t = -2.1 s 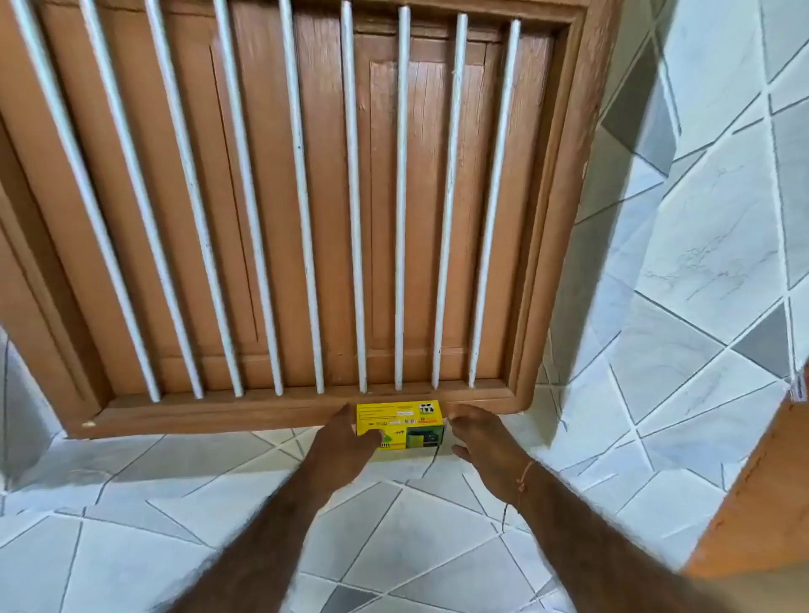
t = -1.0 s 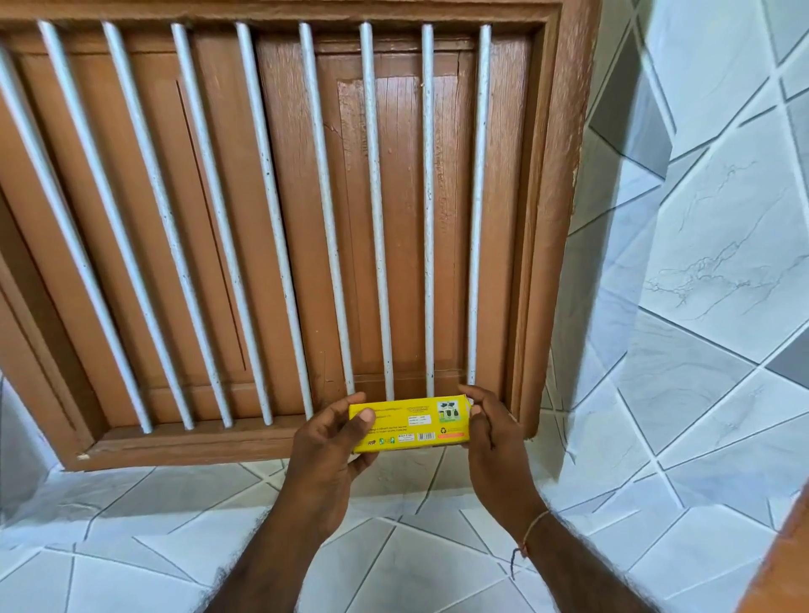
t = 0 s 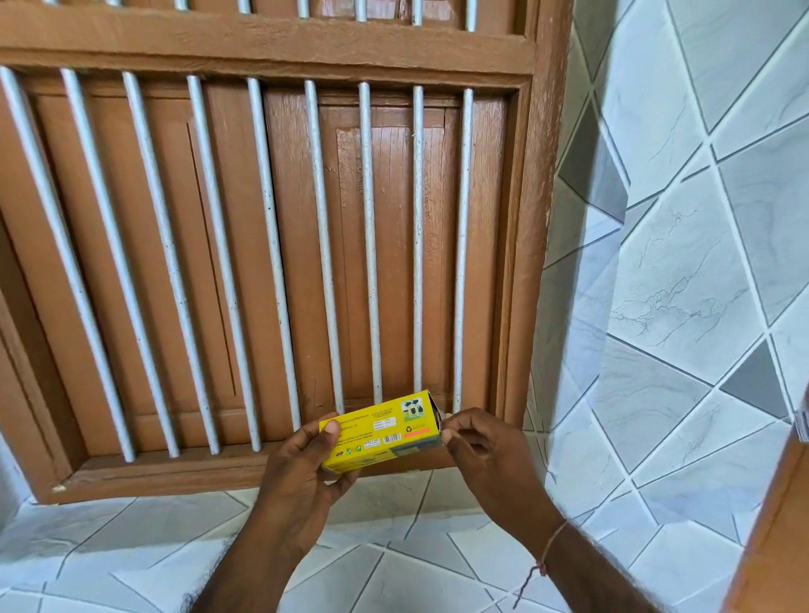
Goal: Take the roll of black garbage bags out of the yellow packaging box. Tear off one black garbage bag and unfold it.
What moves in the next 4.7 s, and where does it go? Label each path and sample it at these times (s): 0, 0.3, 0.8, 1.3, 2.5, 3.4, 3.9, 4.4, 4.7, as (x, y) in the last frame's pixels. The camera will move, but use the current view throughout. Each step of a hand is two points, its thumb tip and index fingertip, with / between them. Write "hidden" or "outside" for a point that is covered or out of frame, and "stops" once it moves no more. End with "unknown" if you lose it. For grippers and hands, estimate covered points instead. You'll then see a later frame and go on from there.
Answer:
yellow packaging box: (382, 432) (383, 435) (396, 429) (320, 461) (329, 487) stops
roll of black garbage bags: hidden hidden hidden (463, 467) (414, 498) (553, 603) outside outside outside
single black garbage bag: hidden hidden hidden hidden (370, 495) (379, 598) outside outside outside
left hand: (339, 425)/(345, 418) (338, 426)/(345, 418) (382, 395)/(375, 379) (289, 435)/(290, 437) (362, 451)/(374, 460) (307, 498)/(283, 468) outside outside outside
right hand: (445, 432)/(440, 435) (454, 408)/(430, 408) (442, 445)/(417, 446) (485, 449)/(475, 449) (399, 485)/(387, 481) (505, 562)/(485, 521) outside outside outside

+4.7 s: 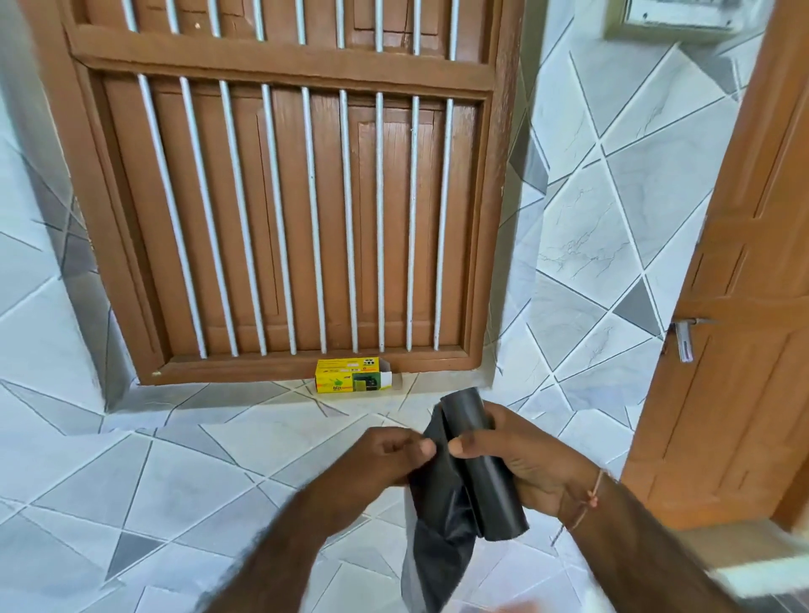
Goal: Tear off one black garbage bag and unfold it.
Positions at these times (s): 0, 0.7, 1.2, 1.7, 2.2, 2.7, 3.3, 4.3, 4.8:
roll of black garbage bags: (484, 464) (531, 476) (525, 481) (520, 454) (526, 427) (475, 436) (410, 412) (416, 354) (401, 340)
single black garbage bag: (437, 531) (397, 526) (443, 541) (454, 554) (444, 536) (361, 558) (366, 496) (356, 428) (356, 417)
left hand: (437, 445)/(443, 461) (401, 435)/(386, 453) (435, 433)/(436, 451) (450, 421)/(447, 441) (376, 398)/(384, 414) (410, 453)/(394, 436) (379, 401)/(379, 400) (368, 365)/(357, 338) (353, 371)/(351, 341)
right hand: (450, 454)/(434, 429) (498, 455)/(483, 438) (480, 440)/(482, 428) (479, 406)/(497, 410) (510, 366)/(517, 382) (485, 385)/(480, 393) (424, 399)/(427, 390) (418, 358)/(419, 347) (410, 342)/(410, 340)

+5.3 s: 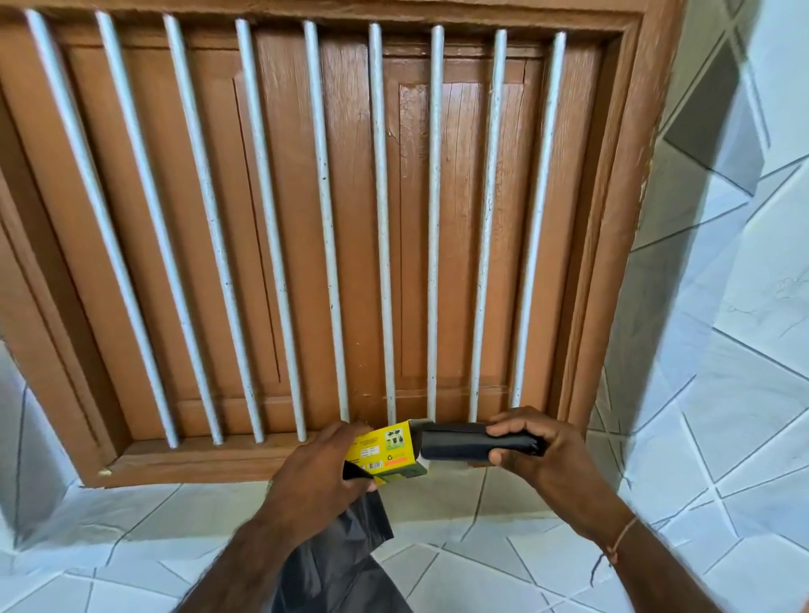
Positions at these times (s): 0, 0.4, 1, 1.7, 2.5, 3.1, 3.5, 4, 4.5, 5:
yellow packaging box: (383, 452) (381, 454) (395, 461) (406, 457) (417, 450) (425, 449) (426, 445) (464, 472) (472, 473) (468, 478)
roll of black garbage bags: (478, 442) (478, 424) (465, 454) (440, 446) hidden hidden hidden hidden hidden hidden
single black garbage bag: (339, 569) (345, 566) (376, 574) (394, 572) (396, 561) (406, 559) (391, 553) (366, 535) (396, 529) (501, 604)
left hand: (379, 482)/(375, 423) (378, 485)/(372, 425) (391, 492)/(394, 431) (409, 489)/(396, 428) (422, 481)/(407, 418) (432, 478)/(416, 414) (432, 474)/(414, 413) (359, 404)/(358, 427) (347, 409)/(356, 433) (445, 478)/(465, 513)
right hand: (488, 457)/(488, 433) (487, 440)/(487, 416) (476, 474)/(470, 449) (458, 458)/(468, 415) (453, 438)/(450, 424) (464, 432)/(458, 439) (431, 455)/(450, 432) (488, 457)/(499, 460) (482, 494)/(516, 470) outside

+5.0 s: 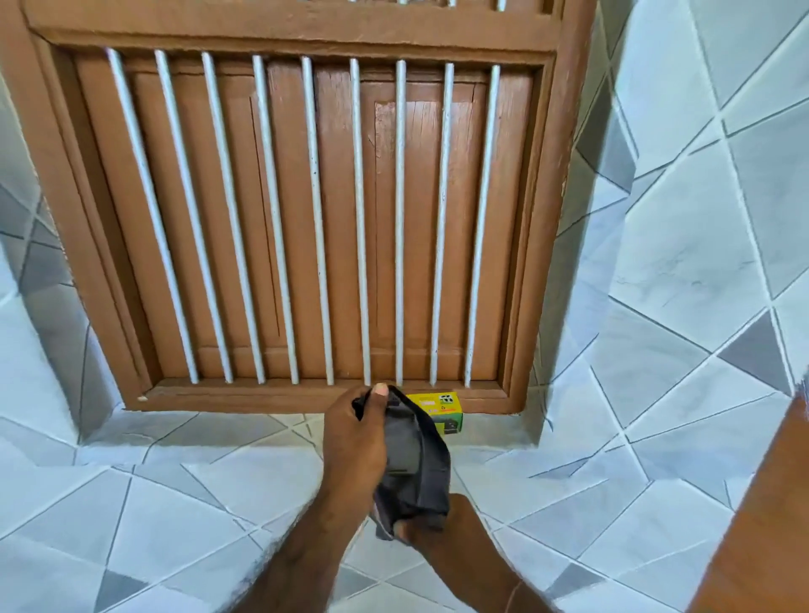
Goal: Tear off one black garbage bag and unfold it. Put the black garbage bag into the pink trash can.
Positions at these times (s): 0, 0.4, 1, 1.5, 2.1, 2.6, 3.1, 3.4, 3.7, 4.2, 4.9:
single black garbage bag: (412, 465) (498, 583) outside hidden hidden hidden hidden outside outside hidden hidden
left hand: (380, 381)/(392, 404) (440, 419)/(467, 446) outside unknown
right hand: (398, 530)/(395, 525) outside outside unknown

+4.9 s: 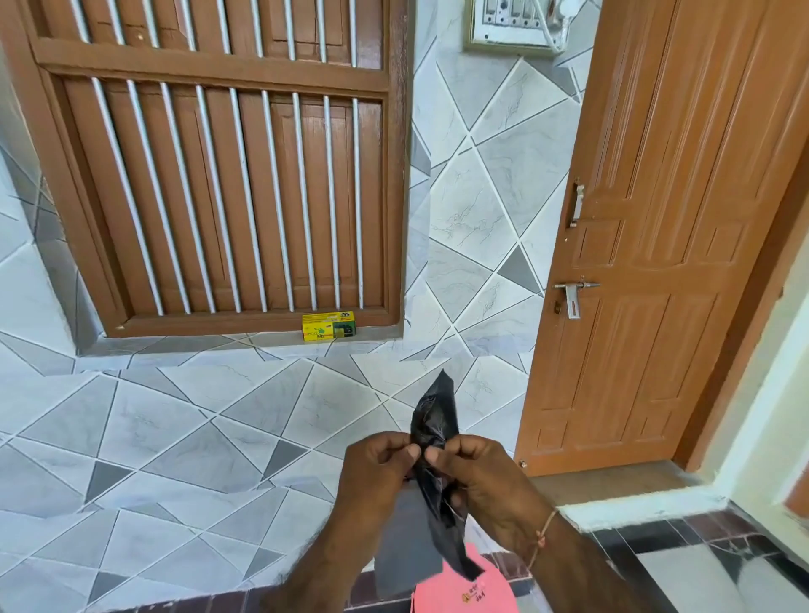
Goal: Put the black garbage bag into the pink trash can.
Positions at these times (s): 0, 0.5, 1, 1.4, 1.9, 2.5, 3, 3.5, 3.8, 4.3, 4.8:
single black garbage bag: (429, 493) (415, 515) (439, 510) (458, 507) (453, 508) (472, 522) (473, 513) (440, 514) (437, 519) (484, 526) (457, 515)
left hand: (416, 450)/(426, 448) (416, 441)/(418, 449) (386, 443)/(404, 435) (363, 447)/(387, 448) (374, 462)/(377, 427) (417, 468)/(448, 425) (409, 472)/(426, 434) (358, 474)/(365, 441) (402, 464)/(435, 430) (390, 477)/(409, 448) (362, 428)/(359, 432)
right hand: (422, 452)/(438, 465) (442, 443)/(432, 447) (447, 448)/(455, 448) (504, 450)/(500, 430) (507, 458)/(494, 444) (462, 469)/(449, 482) (467, 517)/(469, 483) (500, 528)/(505, 475) (452, 476)/(424, 466) (490, 495)/(493, 514) (487, 503)/(487, 526)

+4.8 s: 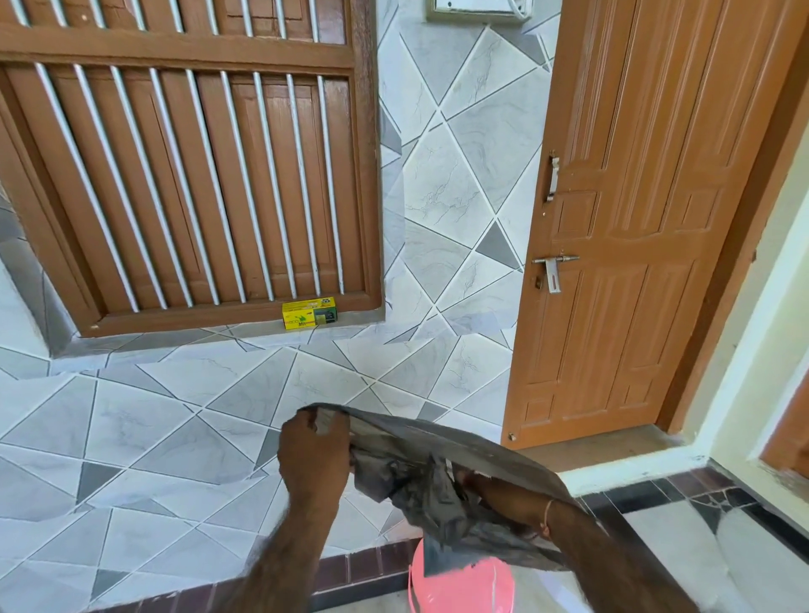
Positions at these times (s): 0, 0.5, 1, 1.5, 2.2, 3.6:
single black garbage bag: (436, 487) (444, 498) (451, 492) (442, 480) (441, 498) (441, 490)
left hand: (338, 409)/(337, 413) (334, 500)/(350, 469) (337, 498)/(354, 460) (336, 439)/(338, 413) (380, 441)/(399, 401) (343, 445)/(340, 401)
right hand: (467, 473)/(467, 495) (518, 439)/(508, 448) (533, 478)/(534, 473) (496, 490)/(511, 494) (510, 470)/(523, 436) (530, 453)/(538, 457)

